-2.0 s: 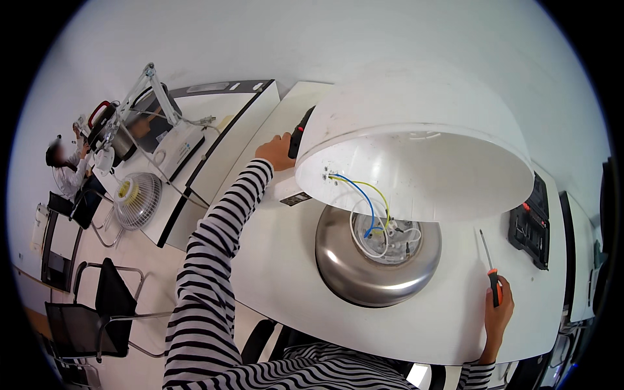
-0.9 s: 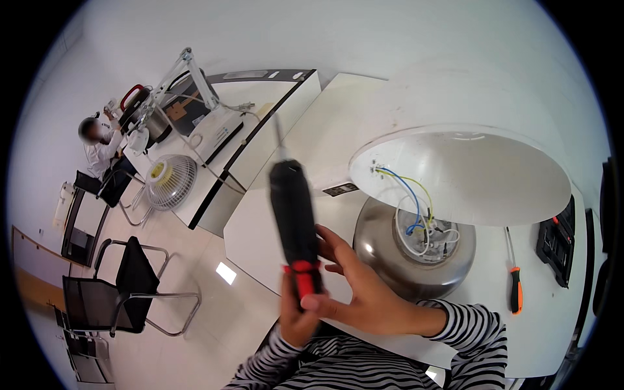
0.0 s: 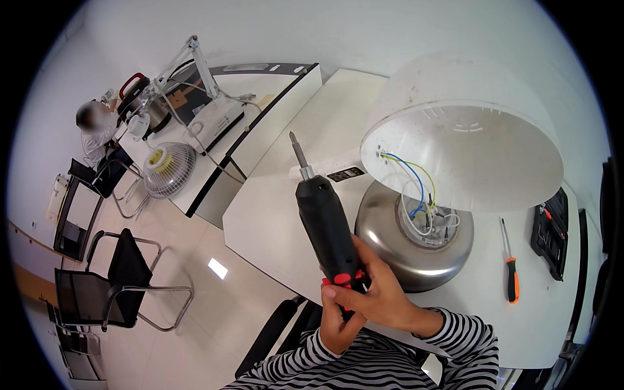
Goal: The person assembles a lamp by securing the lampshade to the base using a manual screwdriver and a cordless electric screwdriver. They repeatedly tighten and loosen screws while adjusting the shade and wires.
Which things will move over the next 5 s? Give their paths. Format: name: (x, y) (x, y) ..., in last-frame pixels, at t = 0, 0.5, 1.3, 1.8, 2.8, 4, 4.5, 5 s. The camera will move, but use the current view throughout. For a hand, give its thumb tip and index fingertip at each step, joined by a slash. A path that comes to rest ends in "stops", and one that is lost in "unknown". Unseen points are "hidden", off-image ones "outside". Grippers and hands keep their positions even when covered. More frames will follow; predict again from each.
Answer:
black and red cordless electric screwdriver: (329, 231) (331, 230) (454, 267) (479, 181) (461, 178) (459, 166) stops
left hand: (366, 303)/(347, 271) (364, 307)/(346, 268) (326, 261)/(324, 237) (362, 175)/(353, 148) (357, 174)/(349, 151) stops
right hand: (327, 292)/(333, 241) (328, 299)/(333, 254) (473, 300)/(493, 249) (514, 212)/(515, 170) (507, 206)/(503, 164) (513, 174)/(501, 141) stops

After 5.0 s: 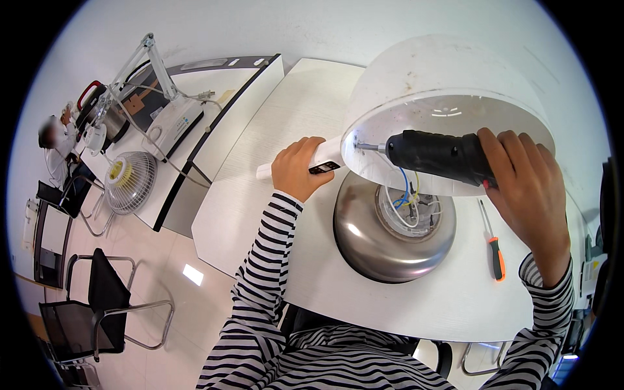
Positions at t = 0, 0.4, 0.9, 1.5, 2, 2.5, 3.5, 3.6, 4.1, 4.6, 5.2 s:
black and red cordless electric screwdriver: (444, 157) (443, 157) (443, 150) (456, 155) stops
right hand: (498, 161)/(490, 130) (498, 162)/(490, 132) (502, 173)/(492, 135) (499, 184)/(495, 144) (497, 172)/(491, 135) stops

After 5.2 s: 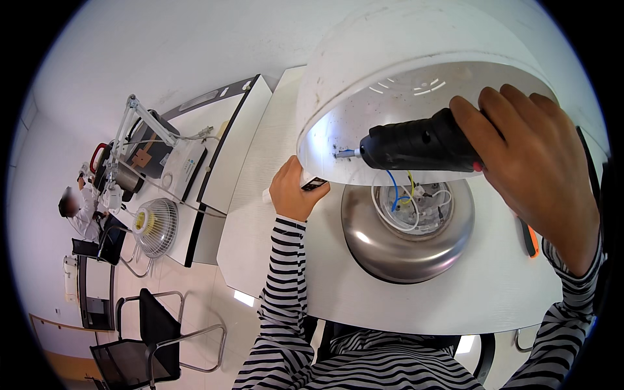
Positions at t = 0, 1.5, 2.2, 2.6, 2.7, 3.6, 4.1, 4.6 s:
orange and black manual screwdriver: (527, 231) (527, 231) (523, 214) (533, 256) (497, 227) (403, 139) (390, 131) (381, 130)
black and red cordless electric screwdriver: (427, 145) (558, 214) (547, 211) stops
white dome lampshade with handle: (427, 85) (376, 95) (415, 95) (427, 99) (424, 102) (433, 97) (436, 93) (438, 94)
left hand: (325, 180)/(310, 165) (306, 182)/(294, 170) (322, 183)/(307, 165) (325, 183)/(307, 167) (323, 184)/(305, 167) (328, 185)/(309, 163) (334, 181)/(311, 161) (338, 178)/(311, 156)
right hand: (494, 136)/(469, 100) (537, 245)/(550, 233) (518, 233)/(527, 216) (524, 268)/(531, 251) (501, 249)/(512, 222) (440, 164)/(436, 137) (433, 154)/(440, 142) (447, 145)/(427, 122)

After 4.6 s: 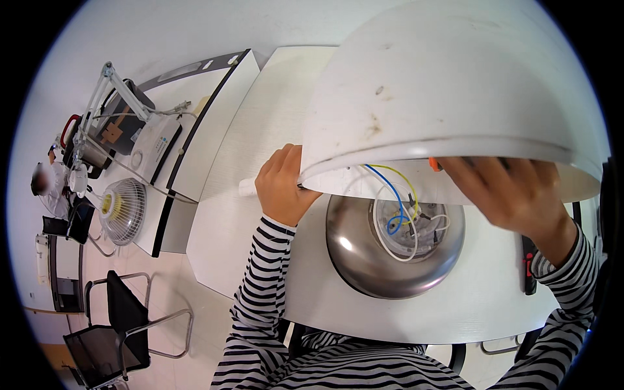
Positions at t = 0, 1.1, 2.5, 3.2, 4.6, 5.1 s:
orange and black manual screwdriver: (437, 163) (440, 176) (443, 174) (443, 180) (441, 169) (440, 170)
right hand: (462, 167)/(449, 139) (471, 195)/(466, 164) (501, 199)/(513, 160) (497, 210)/(512, 167) (502, 182)/(507, 149) (472, 187)/(490, 150)

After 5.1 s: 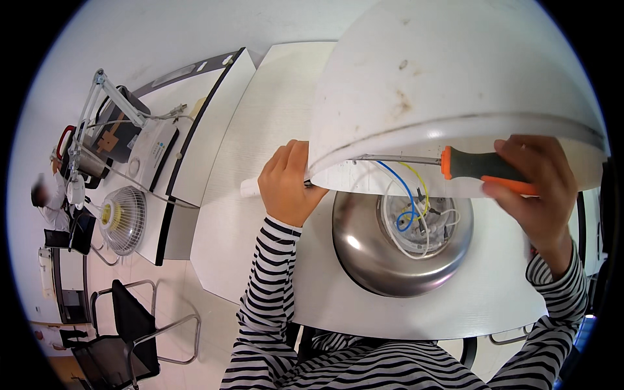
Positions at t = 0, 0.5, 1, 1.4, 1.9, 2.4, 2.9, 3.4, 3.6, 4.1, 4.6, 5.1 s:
orange and black manual screwdriver: (449, 163) (449, 156) (448, 164) (447, 170) (441, 198) (447, 165) (448, 174) (448, 175) (448, 174) (441, 197) (447, 166) (449, 180)
right hand: (484, 179)/(501, 140) (474, 158)/(482, 144) (470, 180)/(474, 158) (480, 179)/(468, 155) (456, 215)/(456, 207) (471, 175)/(466, 150) (487, 197)/(480, 186) (472, 174)/(477, 173) (486, 178)/(474, 170) (465, 208)/(451, 208) (475, 183)/(463, 157) (483, 188)/(464, 173)

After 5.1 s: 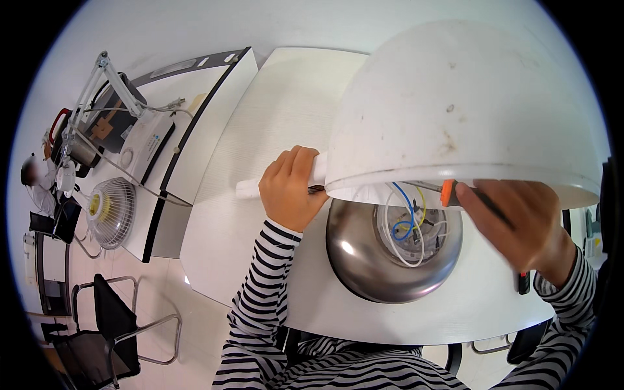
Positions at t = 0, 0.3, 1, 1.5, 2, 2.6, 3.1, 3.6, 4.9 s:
orange and black manual screwdriver: (449, 193) (452, 188) (443, 208) (453, 191) (448, 195) (455, 266) (457, 307) (467, 296) hidden
white dome lampshade with handle: (461, 117) (463, 115) (463, 115) (463, 117) (460, 113) (431, 115) (456, 126) stops
left hand: (335, 177)/(313, 158) (336, 175)/(315, 156) (338, 174)/(316, 156) (335, 176)/(315, 158) (339, 173)/(315, 156) (322, 205)/(289, 152) (453, 343)/(459, 333) (471, 344)/(478, 327) (345, 286)/(328, 302)
right hand: (479, 202)/(465, 187) (473, 204)/(472, 182) (482, 257)/(510, 208) (495, 210)/(496, 187) (471, 195)/(464, 202) (478, 259)/(478, 248) (441, 339)/(436, 334) (446, 333)/(443, 326) unknown

